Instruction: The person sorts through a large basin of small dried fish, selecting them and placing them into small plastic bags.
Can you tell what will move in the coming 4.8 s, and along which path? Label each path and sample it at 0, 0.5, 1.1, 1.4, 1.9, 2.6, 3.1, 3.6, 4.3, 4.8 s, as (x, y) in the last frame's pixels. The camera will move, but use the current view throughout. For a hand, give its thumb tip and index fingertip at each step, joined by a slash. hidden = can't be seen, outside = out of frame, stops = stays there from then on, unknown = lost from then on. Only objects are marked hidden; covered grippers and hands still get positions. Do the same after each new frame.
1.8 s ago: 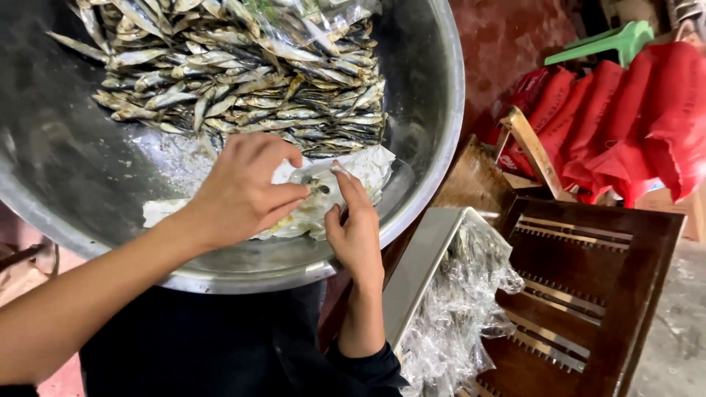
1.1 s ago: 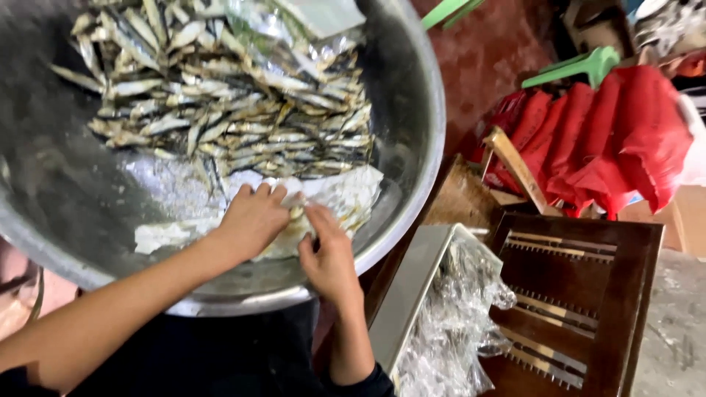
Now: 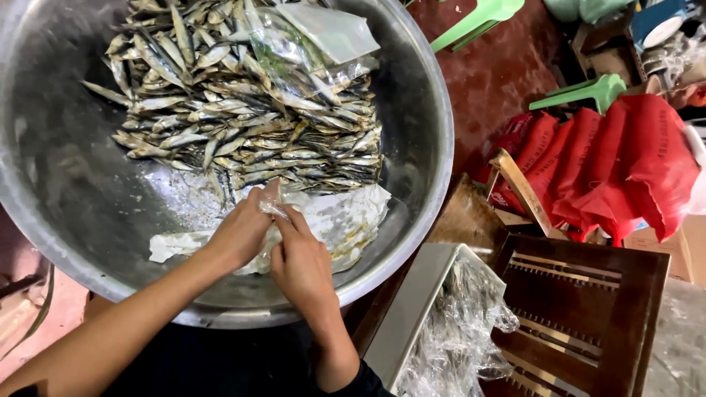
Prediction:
small clear plastic bag: (278, 210) (280, 218) (290, 217) (295, 226) (289, 225) (285, 227) (293, 232) (301, 241) (297, 242) (314, 240)
small dried fish: hidden hidden hidden hidden hidden (252, 168) (276, 222) (299, 233) hidden hidden
small dried fish: hidden hidden hidden hidden hidden hidden (259, 129) (259, 129) (264, 124) (267, 146)
left hand: (254, 226)/(276, 190) (245, 239)/(269, 193) (265, 201)/(281, 192) (233, 117)/(235, 107) (240, 134)/(233, 121) (255, 174)/(250, 167) (262, 228)/(267, 227) (293, 239)/(289, 238) (253, 145)/(257, 144) (269, 149)/(268, 149)
right hand: (283, 247)/(271, 218) (288, 247)/(272, 227) (318, 232)/(309, 217) (313, 238)/(304, 224) (309, 240)/(300, 223) (311, 243)/(300, 225) (322, 246)/(309, 227) (312, 256)/(301, 238) (325, 256)/(309, 228) (340, 253)/(328, 225)

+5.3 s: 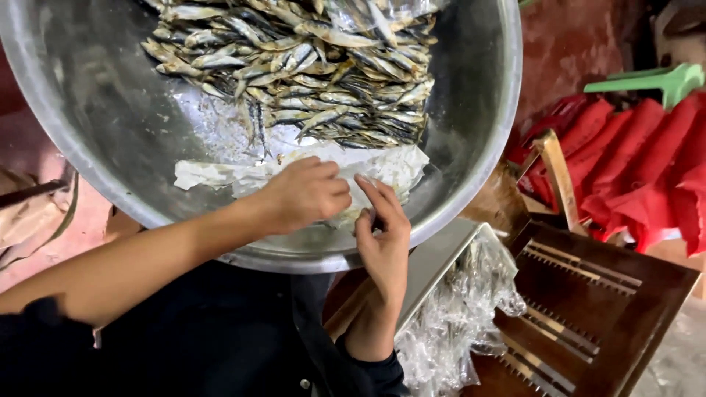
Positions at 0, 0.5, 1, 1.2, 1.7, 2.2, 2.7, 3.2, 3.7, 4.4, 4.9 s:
small clear plastic bag: (349, 198) (337, 202) (333, 202) (330, 198) (329, 195) (333, 200) (327, 205) (320, 203) (302, 200) (318, 198) (318, 210)
left hand: (331, 194)/(335, 201) (314, 195)/(321, 200) (299, 205)/(308, 207) (315, 112)/(333, 118) (307, 129)/(294, 128) (309, 208)/(299, 211) (322, 192)/(318, 193) (312, 219)/(309, 214) (285, 115)/(292, 126) (291, 167)/(294, 181) (315, 185)/(311, 187)
right hand: (369, 214)/(355, 179) (358, 214)/(343, 180) (355, 219)/(340, 184) (364, 214)/(353, 181) (363, 211)/(357, 179) (357, 217)/(351, 180) (338, 222)/(336, 185) (336, 224)/(331, 190) (334, 228)/(331, 197) (342, 217)/(345, 184) (330, 224)/(331, 185)

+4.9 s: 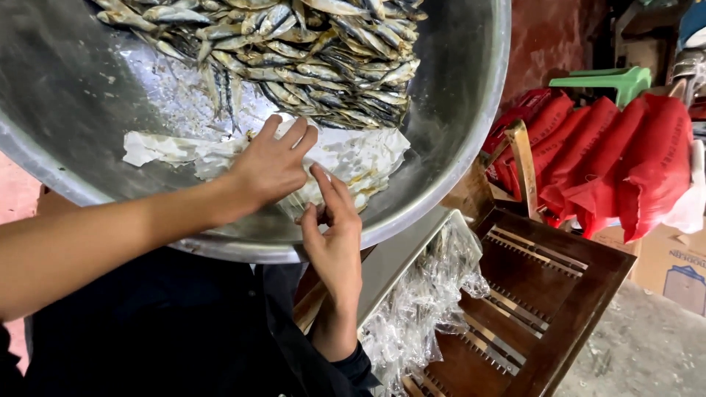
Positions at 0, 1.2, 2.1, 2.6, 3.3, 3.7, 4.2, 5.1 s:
small clear plastic bag: (302, 193) (297, 187) (294, 183) (298, 181) (301, 179) (305, 177) stops
left hand: (297, 165)/(292, 167) (288, 169)/(279, 170) (277, 162)/(283, 170) (274, 175)/(281, 179) (269, 108)/(265, 101) (296, 56)/(277, 33) (261, 70)/(269, 48) (197, 61)/(208, 68)
right hand: (314, 208)/(317, 166) (310, 199)/(312, 160) (313, 212)/(294, 182) (326, 192)/(308, 167) (337, 198)/(327, 172) (341, 196)/(331, 170) (344, 194)/(331, 171) (348, 192)/(334, 172)

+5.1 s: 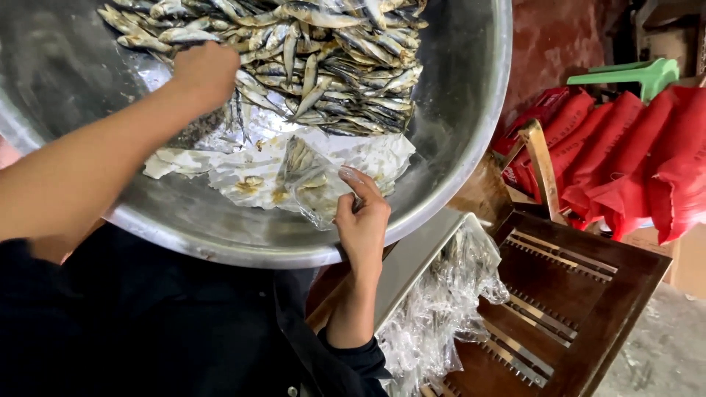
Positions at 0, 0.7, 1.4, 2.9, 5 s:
small clear plastic bag: (310, 179) (314, 180) (314, 190) (345, 185) (320, 134)
small dried fish: (249, 82) (285, 75) (318, 169) hidden hidden
left hand: (210, 79)/(219, 85) (271, 93)/(266, 84) (305, 170)/(296, 172) (268, 94)/(254, 97) (309, 160)/(301, 163)
right hand: (351, 195)/(338, 177) (352, 197)/(338, 177) (339, 196)/(330, 167) (298, 198)/(299, 195) (303, 174)/(300, 139)

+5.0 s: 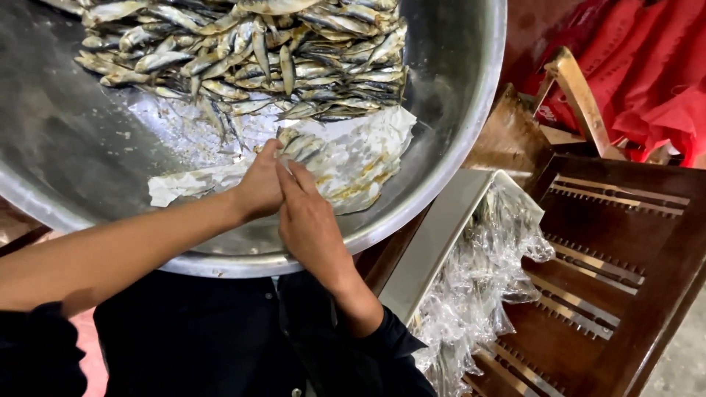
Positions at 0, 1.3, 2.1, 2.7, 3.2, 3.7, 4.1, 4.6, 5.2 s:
small clear plastic bag: (298, 152) (299, 162) (307, 164) (310, 159) (310, 160) (311, 147) (300, 156) (299, 148) (303, 167)
small dried fish: (287, 69) (291, 71) (275, 68) (243, 194) (261, 171) hidden hidden hidden hidden
left hand: (295, 179)/(288, 184) (309, 99)/(297, 95) (288, 86)/(278, 81) (228, 199)/(237, 183) (277, 172)/(285, 174) (298, 164)/(306, 158) (278, 191)/(267, 158) (285, 196)/(291, 158) (288, 162)/(285, 155)
right hand: (286, 201)/(276, 165) (275, 216)/(281, 210) (276, 216)/(278, 201) (292, 201)/(288, 171) (277, 209)/(271, 174) (291, 202)/(291, 167) (288, 202)/(282, 196) (284, 197)/(295, 169) (322, 165)/(312, 149)

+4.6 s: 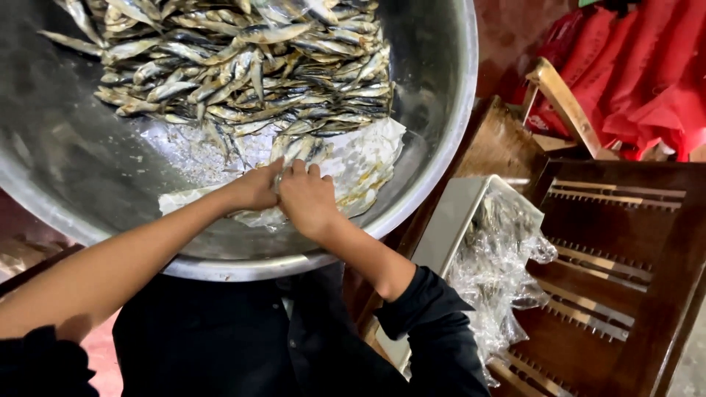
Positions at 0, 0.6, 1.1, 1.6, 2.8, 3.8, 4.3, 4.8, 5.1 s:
small clear plastic bag: (296, 154) (300, 170) (306, 168) (316, 161) (312, 173) (310, 174) (322, 176) stops
small dried fish: (257, 75) (257, 75) (257, 75) (257, 69) (270, 186) hidden hidden hidden hidden
small dried fish: hidden hidden hidden hidden (285, 87) (263, 81) (291, 143) (253, 189) hidden
left hand: (284, 199)/(289, 165) (286, 168)/(283, 163) (287, 158)/(289, 155) (283, 108)/(282, 101) (277, 196)/(273, 188) (266, 101)/(253, 100) (258, 155)/(254, 147) (252, 196)/(255, 193) (281, 181)/(289, 187)
right hand: (284, 201)/(293, 174) (316, 163)/(306, 149) (316, 207)/(308, 208) (302, 189)/(289, 174) (265, 202)/(262, 191) (285, 216)/(278, 201) (295, 215)/(288, 184) (280, 217)/(271, 185) (284, 215)/(280, 184)

